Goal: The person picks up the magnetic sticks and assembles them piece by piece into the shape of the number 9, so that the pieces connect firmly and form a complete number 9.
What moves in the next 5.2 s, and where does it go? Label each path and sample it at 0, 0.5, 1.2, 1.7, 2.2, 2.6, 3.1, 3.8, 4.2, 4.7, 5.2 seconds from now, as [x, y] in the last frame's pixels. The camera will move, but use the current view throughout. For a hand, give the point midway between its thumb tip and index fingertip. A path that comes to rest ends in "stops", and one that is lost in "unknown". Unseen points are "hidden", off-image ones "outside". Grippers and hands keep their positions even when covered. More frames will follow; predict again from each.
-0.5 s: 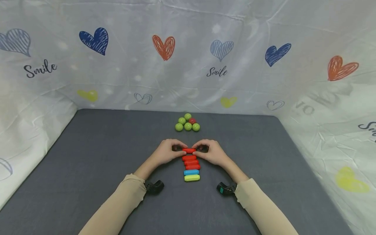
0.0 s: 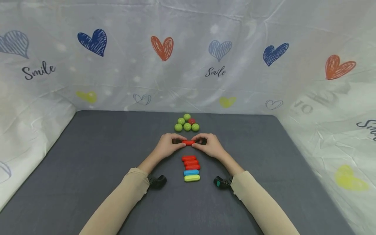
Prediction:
green magnetic ball: [195, 127] [195, 127] [195, 127] [197, 135] [199, 141] stops
green magnetic ball: [178, 127] [178, 127] [178, 127] [178, 127] [178, 127] [178, 127] [178, 127] [178, 127] [179, 127] [177, 131] [176, 139]
left hand: [185, 143] [184, 142] [184, 142] [184, 142] [184, 142] [184, 141] [184, 140] [176, 127] [178, 127] [177, 130] [175, 139]
right hand: [190, 144] [196, 128] [193, 127] [195, 136] [196, 142] stops

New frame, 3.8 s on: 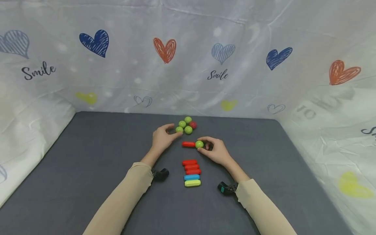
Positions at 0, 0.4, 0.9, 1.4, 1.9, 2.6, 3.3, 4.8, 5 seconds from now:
red magnetic stick: [190, 163] [190, 163] [190, 163] [190, 163] [190, 163] [190, 163] [187, 161] [165, 148] [166, 148]
green magnetic ball: [179, 130] [180, 130] [178, 133] [177, 141] stops
left hand: [177, 129] [179, 130] [178, 133] [176, 141] [176, 143] [172, 140] [184, 162] [161, 150] [162, 149]

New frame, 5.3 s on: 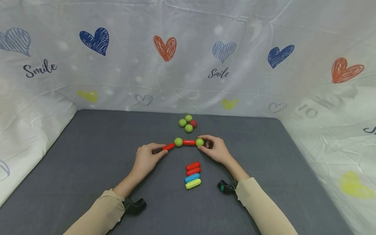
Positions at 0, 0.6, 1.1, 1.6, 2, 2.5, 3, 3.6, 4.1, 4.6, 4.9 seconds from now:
red magnetic stick: [169, 148] [176, 149] [179, 150] stops
green magnetic ball: [189, 128] [189, 128] [189, 128] [189, 128] [189, 128] [189, 128] [189, 128] [188, 128] [189, 129] [187, 150] [184, 161]
left hand: [165, 149] [175, 154] [177, 151] [186, 146] [184, 145] [183, 144] stops
right hand: [197, 143] [197, 143] [197, 142] [199, 140] [198, 140] [203, 135] [191, 125] [186, 128] [186, 128] [186, 151] [183, 161]

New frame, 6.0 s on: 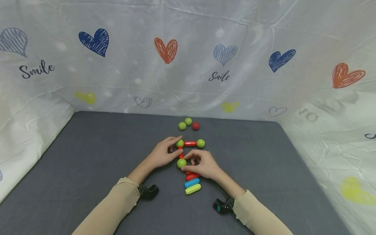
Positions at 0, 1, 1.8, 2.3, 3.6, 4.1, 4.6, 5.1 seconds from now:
red magnetic stick: [192, 172] [192, 172] [194, 170] [194, 170] [195, 162] stops
right hand: [181, 165] [182, 162] [196, 168] [196, 169] [197, 163] stops

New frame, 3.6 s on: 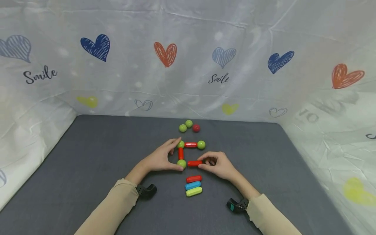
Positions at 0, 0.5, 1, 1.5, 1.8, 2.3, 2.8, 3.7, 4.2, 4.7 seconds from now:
red magnetic stick: [194, 179] [194, 179] [194, 179] [194, 179] [194, 179] [194, 179] [194, 179] [194, 179] [201, 156] [209, 151]
right hand: [197, 164] [196, 165] [196, 165] [196, 165] [196, 164] [198, 161] [194, 176] [195, 179] [201, 158] [208, 153]

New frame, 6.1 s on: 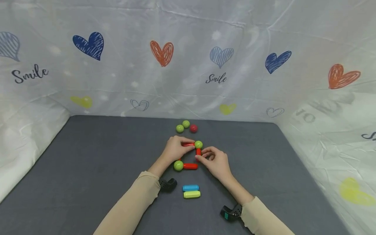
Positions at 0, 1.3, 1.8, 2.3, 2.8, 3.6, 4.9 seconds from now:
green magnetic ball: [186, 124] [185, 124] [186, 121] [198, 143] [207, 162] [202, 166] [203, 166]
left hand: [194, 144] [193, 144] [193, 144] [193, 144] [193, 145] [194, 144] [190, 167]
right hand: [198, 155] [184, 122] [184, 121] [196, 143] [204, 163] [200, 167] [200, 167]

